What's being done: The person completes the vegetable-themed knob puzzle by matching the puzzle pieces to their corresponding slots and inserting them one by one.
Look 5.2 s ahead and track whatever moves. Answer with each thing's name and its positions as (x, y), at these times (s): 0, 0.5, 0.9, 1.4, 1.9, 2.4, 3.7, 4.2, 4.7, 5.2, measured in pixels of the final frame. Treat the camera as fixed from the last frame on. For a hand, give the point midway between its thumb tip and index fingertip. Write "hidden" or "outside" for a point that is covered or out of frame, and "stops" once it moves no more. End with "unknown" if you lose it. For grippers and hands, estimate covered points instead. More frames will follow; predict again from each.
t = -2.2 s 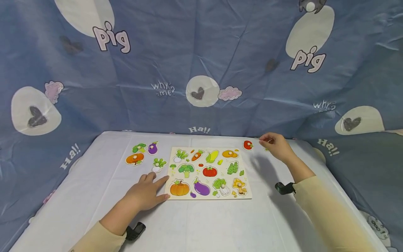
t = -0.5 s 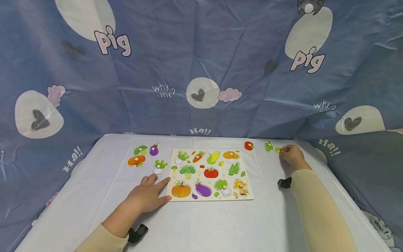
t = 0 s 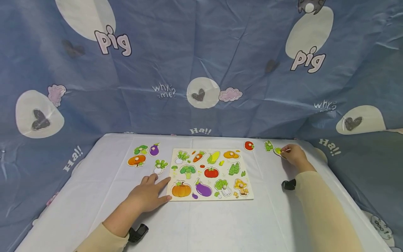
yellow corn puzzle piece: (280, 152) (276, 150) (269, 149) (249, 150) (230, 153) (218, 155) (212, 158) stops
right hand: (278, 153) (274, 151) (266, 150) (247, 151) (227, 152) (215, 154) (208, 157) (209, 158) (208, 158) (215, 154)

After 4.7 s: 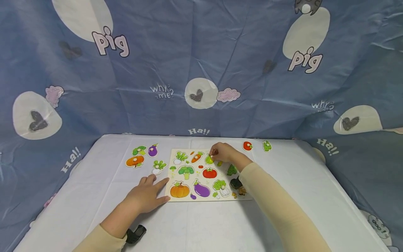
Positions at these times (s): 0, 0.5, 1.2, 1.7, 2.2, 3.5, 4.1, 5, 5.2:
green vegetable puzzle piece: (267, 146) (267, 146) (267, 146) (267, 146) (267, 146) (266, 151) (263, 154) (244, 161) (240, 163)
right hand: (207, 158) (213, 155) (241, 144) (258, 140) (264, 141) (263, 149) (258, 153) (240, 160) (237, 162)

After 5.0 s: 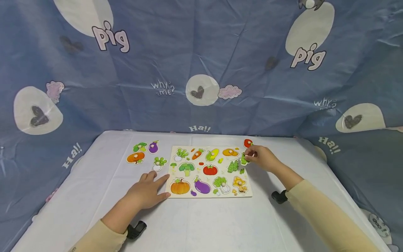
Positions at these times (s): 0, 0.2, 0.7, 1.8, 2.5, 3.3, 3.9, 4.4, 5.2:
green vegetable puzzle piece: (245, 159) (241, 161) (234, 167) stops
right hand: (241, 157) (237, 159) (231, 165) (229, 166) (235, 159) (244, 144) (245, 140) (244, 141) (242, 144)

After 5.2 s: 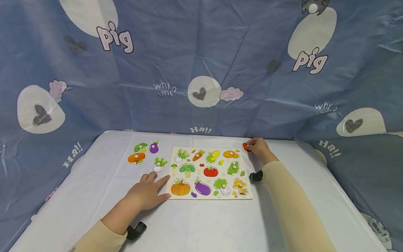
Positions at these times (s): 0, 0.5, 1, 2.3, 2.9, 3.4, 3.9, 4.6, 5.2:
red tomato puzzle piece: (247, 147) (245, 150) (242, 155) (223, 167) (213, 171) stops
right hand: (242, 146) (240, 148) (237, 153) (218, 167) (208, 170) (205, 172) (205, 173) (220, 174) (237, 177)

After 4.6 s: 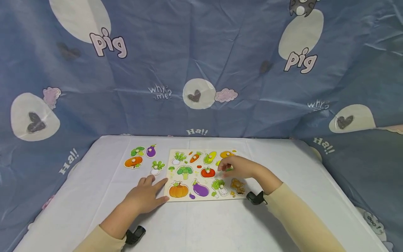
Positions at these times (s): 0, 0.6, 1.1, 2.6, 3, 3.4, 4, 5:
left hand: (163, 190) (163, 190) (163, 190) (161, 190) (156, 186) (152, 172) (153, 167) (154, 168)
right hand: (217, 174) (234, 176) (240, 175) (241, 185) stops

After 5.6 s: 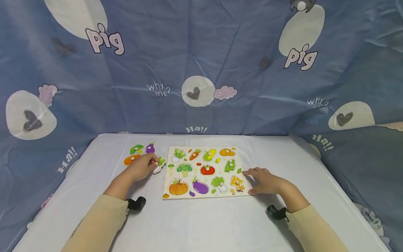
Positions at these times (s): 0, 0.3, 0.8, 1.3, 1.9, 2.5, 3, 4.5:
white radish puzzle piece: (159, 165) (165, 160) (173, 156) (178, 155) stops
left hand: (154, 164) (160, 160) (168, 155) (173, 154) (174, 155) (174, 156) (173, 156) (147, 147)

